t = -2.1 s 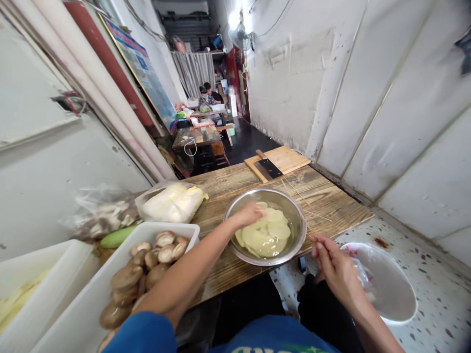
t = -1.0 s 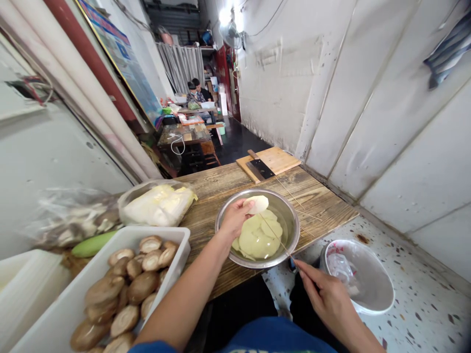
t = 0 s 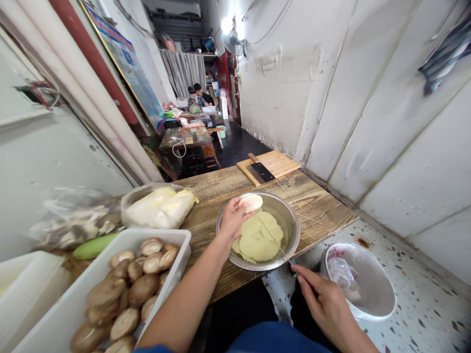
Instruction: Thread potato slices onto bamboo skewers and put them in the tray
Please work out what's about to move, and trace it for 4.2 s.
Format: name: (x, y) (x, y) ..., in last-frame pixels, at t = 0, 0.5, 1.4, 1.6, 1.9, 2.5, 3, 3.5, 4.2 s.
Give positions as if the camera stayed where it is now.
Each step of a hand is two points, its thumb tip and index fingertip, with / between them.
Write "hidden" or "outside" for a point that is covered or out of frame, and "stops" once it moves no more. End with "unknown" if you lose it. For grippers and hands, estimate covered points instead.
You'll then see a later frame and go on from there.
bamboo skewer: (276, 241) (275, 239) (274, 235) (274, 238) (273, 239) (268, 235) stops
potato slice: (252, 202) (256, 202) (264, 207) (260, 207) (262, 207) (260, 210) (261, 206) (258, 206) (261, 209)
left hand: (250, 202)/(245, 201) (253, 204)/(247, 203) (257, 208)/(253, 206) (256, 205)/(252, 203) (255, 202)/(255, 205) (254, 207)/(253, 205) (257, 203)/(255, 210) (253, 198)/(255, 200) (254, 198)/(256, 204)
right hand: (301, 278)/(290, 267) (297, 271)/(287, 262) (295, 267)/(285, 257) (294, 272)/(284, 259) (293, 277)/(284, 262) (280, 259)/(273, 248) (280, 259)/(272, 244) (277, 260)/(269, 244) (277, 263)/(269, 245)

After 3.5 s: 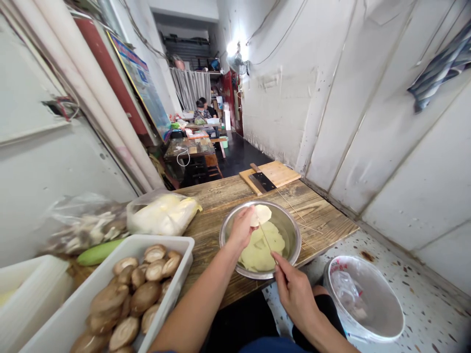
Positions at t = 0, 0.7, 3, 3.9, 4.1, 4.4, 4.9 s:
bamboo skewer: (268, 243) (269, 244) (276, 246) (293, 216) (290, 217) (292, 220) (281, 239)
potato slice: (261, 215) (263, 217) (275, 228) (296, 220) (294, 223) (294, 225) (285, 240)
potato slice: hidden hidden hidden hidden hidden (273, 245) (254, 211)
left hand: (256, 207)/(257, 209) (257, 206)/(258, 212) (264, 215)/(266, 224) (272, 255)/(277, 244) (282, 254)/(280, 245) (272, 254)/(274, 248) (256, 209)/(257, 208)
right hand: (279, 268)/(271, 252) (279, 271)/(271, 253) (286, 264)/(276, 262) (309, 251)/(301, 249) (305, 252)/(298, 251) (306, 255)/(299, 254) (302, 271)/(294, 267)

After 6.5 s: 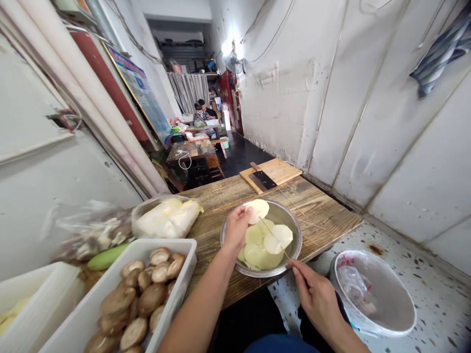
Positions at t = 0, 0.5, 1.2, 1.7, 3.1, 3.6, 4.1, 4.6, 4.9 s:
potato slice: (257, 211) (257, 211) (264, 216) stops
left hand: (253, 207)/(252, 208) (252, 206)/(252, 204) (257, 211)/(257, 210) (258, 210)/(259, 209) (262, 212)/(264, 215) stops
right hand: (297, 271)/(287, 262) (296, 277)/(286, 265) (297, 276)/(288, 264) (288, 241)/(287, 233) (274, 235)/(269, 239) (274, 237)/(268, 242) (275, 238)/(272, 246) (275, 236)/(269, 244) (277, 237)/(269, 242)

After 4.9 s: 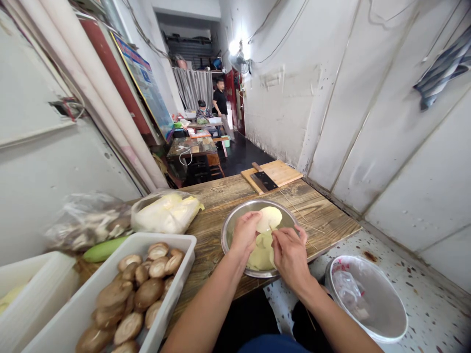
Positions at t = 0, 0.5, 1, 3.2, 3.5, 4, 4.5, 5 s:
bamboo skewer: (273, 235) (274, 234) (274, 232) (292, 218) (292, 229) (288, 238) (281, 244) (282, 243)
potato slice: hidden hidden hidden (301, 233) (299, 241) (296, 248) (290, 253) (291, 253)
potato slice: (269, 219) (272, 218) (270, 216) (293, 215) (290, 225) (285, 232) (277, 239) (278, 238)
potato slice: hidden hidden hidden hidden (270, 220) (260, 217) (261, 212) (262, 213)
right hand: (279, 238)/(270, 243) (280, 239)/(272, 242) (277, 230)/(272, 235) (306, 249)/(298, 245) (306, 255)/(299, 253) (305, 262)/(296, 261) (299, 268)/(292, 275) (300, 267)/(291, 270)

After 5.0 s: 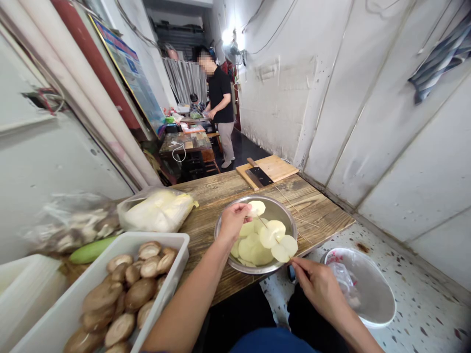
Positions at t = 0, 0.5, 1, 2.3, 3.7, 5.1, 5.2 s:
bamboo skewer: (276, 238) (276, 237) (276, 236) (275, 237) (271, 229) (265, 234) (265, 233)
potato slice: (285, 248) (285, 248) (284, 244) (283, 247) (276, 234) (269, 237) (270, 237)
potato slice: (272, 233) (273, 232) (271, 229) (272, 232) (267, 217) (258, 215) (258, 215)
potato slice: (256, 209) (257, 209) (259, 215) (260, 216) (256, 201) (245, 200) (245, 200)
left hand: (254, 205)/(251, 208) (252, 206)/(253, 207) (258, 211)/(256, 213) (255, 212)/(253, 213) (260, 205)/(261, 203) stops
right hand: (294, 262)/(285, 265) (294, 262)/(288, 270) (295, 260)/(285, 259) (294, 262)/(284, 260) (283, 248)/(278, 255) (279, 262)/(270, 260) (279, 262)/(270, 260)

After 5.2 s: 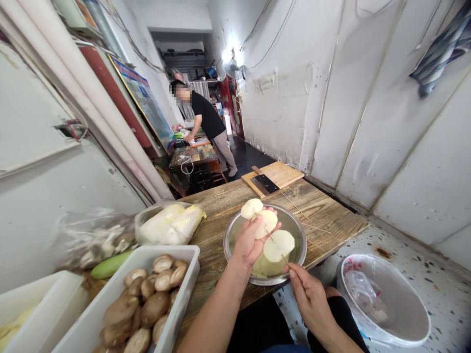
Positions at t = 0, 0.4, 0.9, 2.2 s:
potato slice: (266, 224) (269, 221) (269, 227) (270, 235)
left hand: (263, 216)/(265, 210) (267, 215)/(269, 209) (265, 216)/(274, 213) (251, 205)/(262, 201)
right hand: (290, 272)/(281, 271) (291, 271)/(283, 272) (286, 267)/(281, 278) (286, 271)/(283, 284)

